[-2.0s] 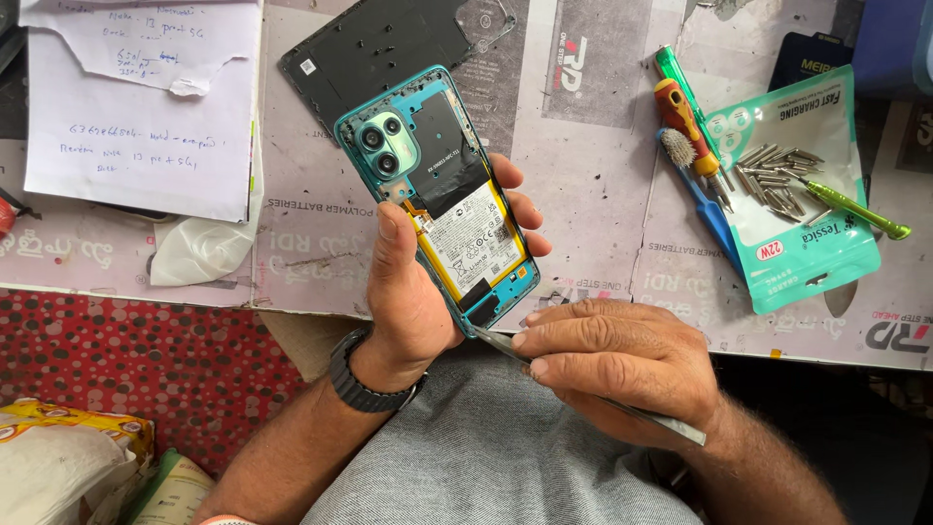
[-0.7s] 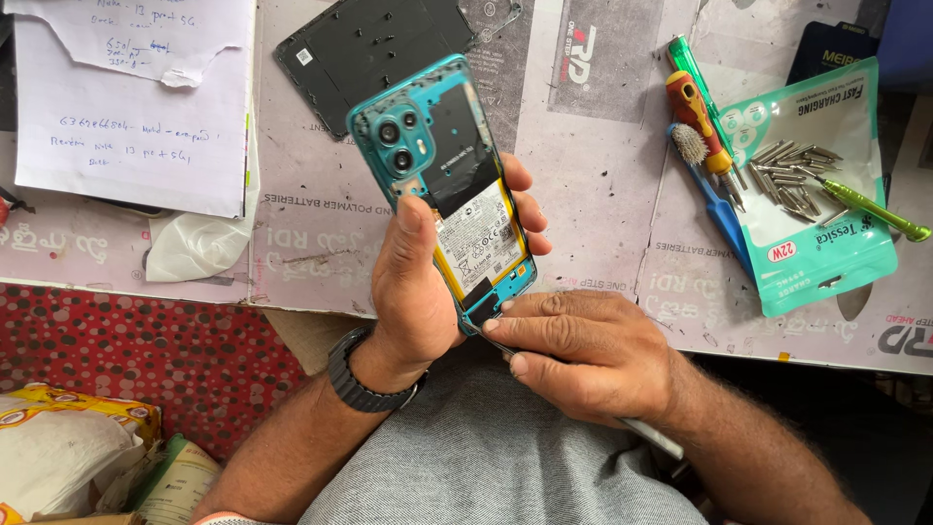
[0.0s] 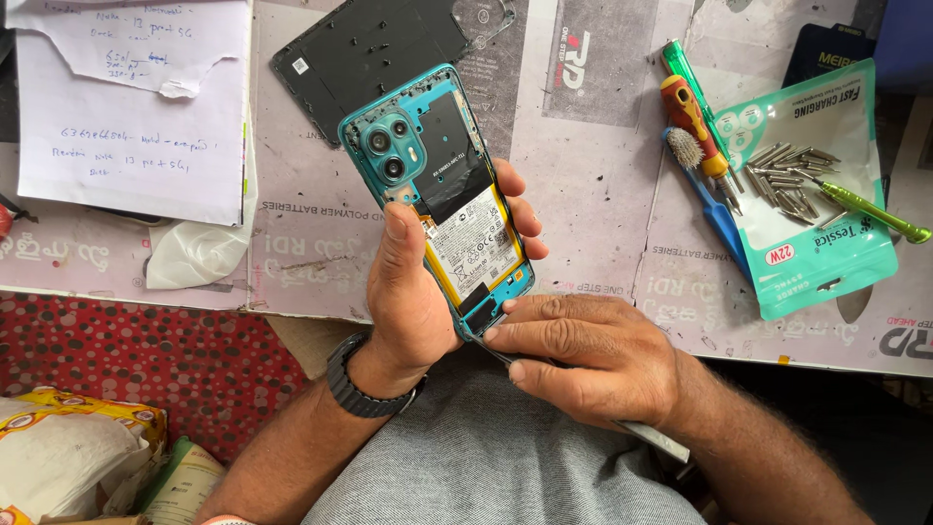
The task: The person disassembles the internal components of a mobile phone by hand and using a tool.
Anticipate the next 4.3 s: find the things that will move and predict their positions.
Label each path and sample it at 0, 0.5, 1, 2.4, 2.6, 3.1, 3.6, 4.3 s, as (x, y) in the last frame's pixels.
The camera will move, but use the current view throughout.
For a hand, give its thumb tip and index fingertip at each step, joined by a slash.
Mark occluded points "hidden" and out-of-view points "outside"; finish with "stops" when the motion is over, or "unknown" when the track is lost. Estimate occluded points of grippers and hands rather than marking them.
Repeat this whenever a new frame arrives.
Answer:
metal tweezers: (580, 397) (582, 375) (587, 375) (610, 355) (673, 341) (579, 365) (572, 354) (572, 361)
left hand: (381, 216)/(502, 190) (368, 216)/(500, 180) (368, 208)/(507, 190) (362, 207)/(496, 183) (358, 201)/(499, 186) (311, 211)/(494, 180) (310, 210)/(493, 182) (330, 214)/(485, 176)
right hand: (512, 376)/(524, 366) (510, 351)/(525, 347) (512, 357)/(526, 350) (533, 360)/(548, 349) (590, 376)/(604, 348) (508, 363)/(523, 344) (489, 342)/(508, 327) (489, 337)/(509, 325)

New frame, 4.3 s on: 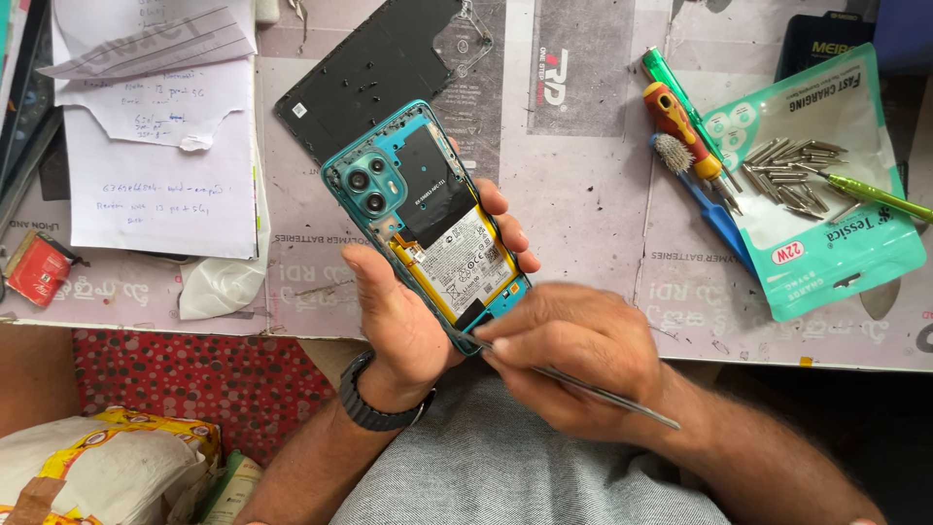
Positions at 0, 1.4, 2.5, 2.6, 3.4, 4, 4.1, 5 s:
teal smartphone with back cover removed: (426, 226) (432, 224) (434, 235) (437, 232) (426, 273) (384, 287) (379, 286) (456, 270)
metal tweezers: (571, 382) (574, 370) (668, 345) (689, 327) (701, 346) (699, 342) (693, 343) (605, 366)
left hand: (334, 257)/(483, 204) (321, 274)/(482, 186) (362, 240)/(463, 159) (364, 233)/(464, 157) (279, 282)/(443, 192) (212, 277)/(410, 213) (205, 273)/(405, 212) (460, 278)/(474, 263)
right hand: (492, 360)/(507, 349) (505, 363)/(522, 344) (584, 349)/(599, 327) (608, 330)/(624, 306) (608, 313)/(642, 286) (607, 304)/(643, 283) (602, 306)/(638, 282) (552, 365)/(561, 345)

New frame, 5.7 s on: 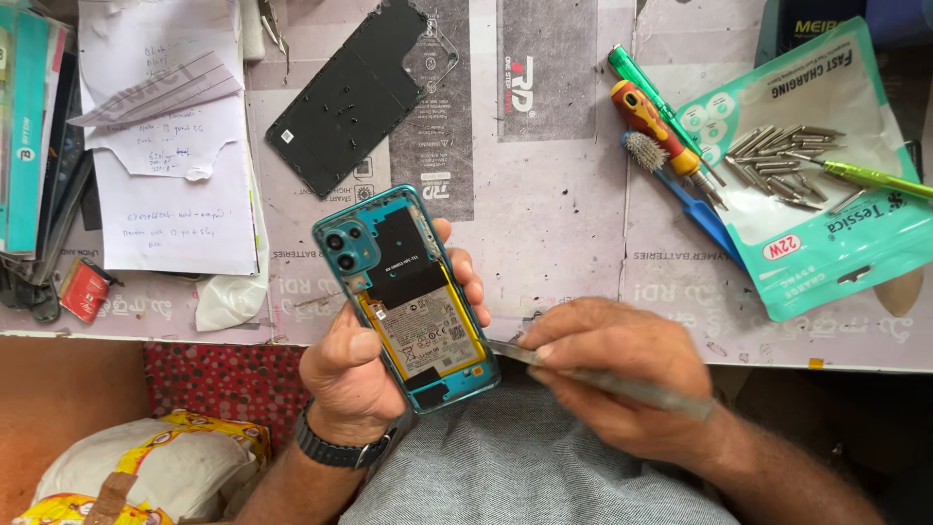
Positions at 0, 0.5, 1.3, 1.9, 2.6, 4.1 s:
teal smartphone with back cover removed: (407, 299) (420, 321) (425, 339) (429, 344) stops
metal tweezers: (598, 379) (599, 396) (569, 382) (581, 372) (579, 350) (578, 357)
left hand: (368, 339)/(441, 228) (413, 309)/(459, 279) (426, 328)/(462, 301) (433, 332)/(468, 314) (438, 328)/(473, 317) (441, 332)/(478, 324)
right hand: (539, 381)/(547, 357) (536, 398)/(542, 379) (505, 405)/(510, 384) (519, 408)/(528, 379) (519, 388)/(527, 361) (517, 404)/(518, 385)

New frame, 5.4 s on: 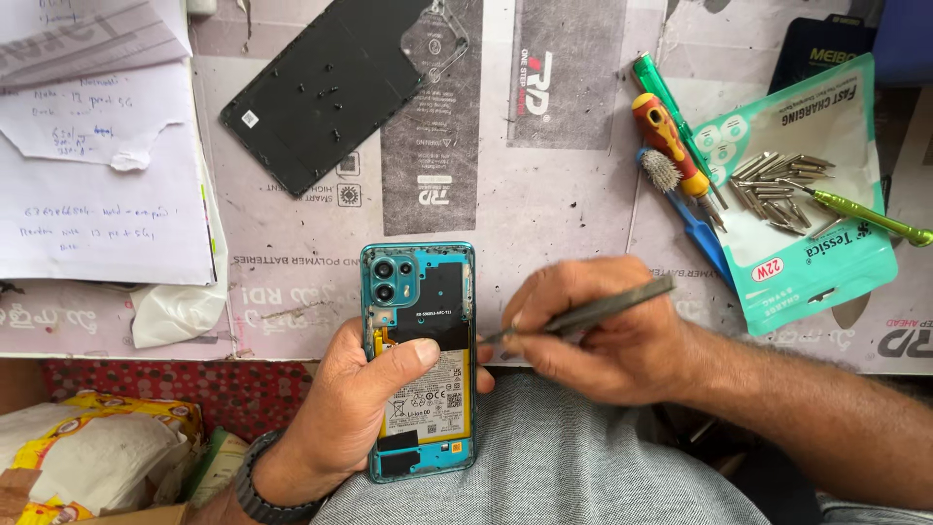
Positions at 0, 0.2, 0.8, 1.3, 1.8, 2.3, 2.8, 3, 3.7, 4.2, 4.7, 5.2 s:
teal smartphone with back cover removed: (420, 360) (417, 362) (409, 365) (412, 369) (437, 366) (462, 288) (418, 293) (406, 298) (376, 299) (373, 295) stops
metal tweezers: (579, 314) (581, 305) (698, 300) (699, 334) (702, 312) (717, 317) (653, 316) (618, 336) (616, 350) (609, 318) (608, 311) (607, 306)
left hand: (427, 346)/(466, 333) (424, 345)/(462, 328) (289, 350)/(443, 309) (287, 369)/(443, 310) (444, 368)/(478, 331) (474, 303)/(448, 215) (422, 351)/(443, 208) (425, 357)/(445, 221) (407, 349)/(432, 217) (403, 349)/(425, 233) (396, 343)/(424, 237) (395, 346)/(428, 233)
right hand: (518, 349)/(530, 329) (522, 332)/(532, 312) (610, 282)/(643, 264) (605, 306)/(647, 289) (629, 298)/(647, 287) (652, 309)/(667, 302) (608, 325)/(621, 310) (588, 344)/(587, 322) (617, 351)/(600, 334) (612, 330)/(576, 293) (596, 324)/(572, 294) (599, 321)/(571, 293)

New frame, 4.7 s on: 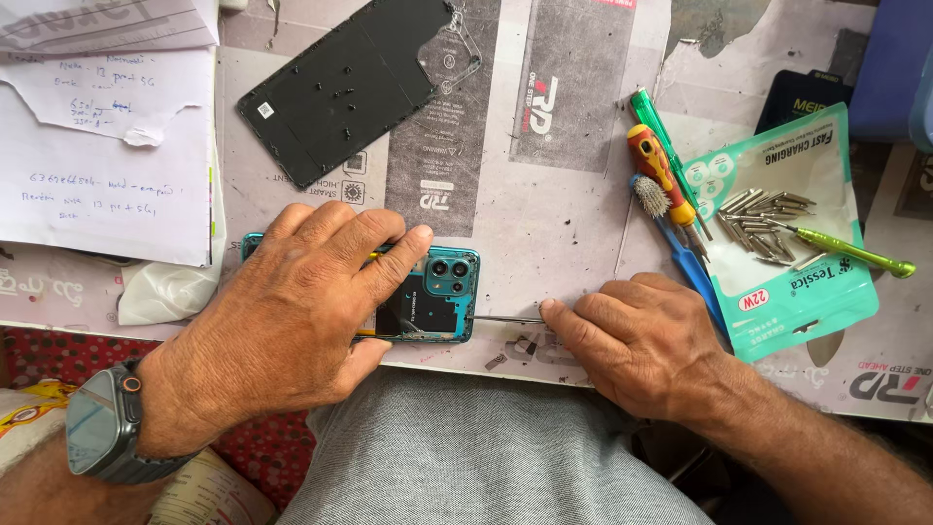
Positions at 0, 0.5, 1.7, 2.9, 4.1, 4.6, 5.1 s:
metal tweezers: (583, 324) (582, 319) (582, 321) (581, 335) (510, 335) (548, 373) (508, 393)
right hand: (571, 336)/(550, 305) (574, 334)/(549, 305) (562, 330)/(553, 320) (566, 325)/(559, 314) (506, 346)/(481, 314) (530, 371)/(544, 354) (502, 382)/(485, 341)

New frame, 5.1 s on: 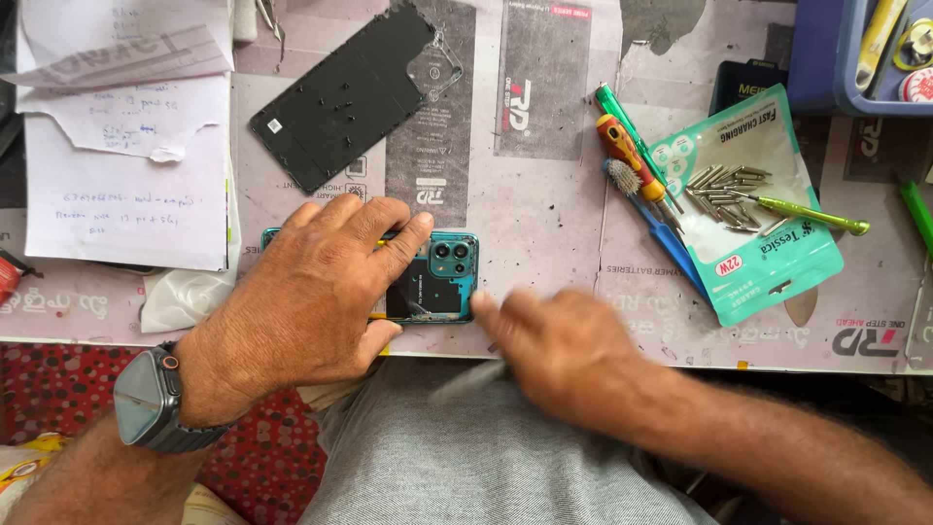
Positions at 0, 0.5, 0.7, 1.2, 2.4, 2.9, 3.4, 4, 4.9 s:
teal smartphone with back cover removed: (370, 276) (365, 277) (365, 280) (379, 293) (451, 270) (423, 228) (344, 221) (327, 233) (356, 231)
metal tweezers: (510, 365) (526, 281) (505, 261) (558, 235) (617, 195) (531, 419) (523, 374) (531, 353) (573, 422)
left hand: (388, 332)/(421, 222) (381, 335)/(420, 222) (381, 330)/(423, 224) (399, 351)/(441, 235) (419, 290)/(491, 278) (355, 197)/(468, 189) (283, 258)/(392, 171) (266, 292)/(371, 188) (347, 270)/(385, 170)
right hand: (503, 357)/(484, 316) (512, 287)/(486, 239) (497, 269)/(483, 238) (516, 268)/(489, 258) (553, 235)/(538, 242) (505, 360)/(496, 328) (492, 383)/(484, 341) (494, 363)/(482, 331) (632, 497)/(534, 356)

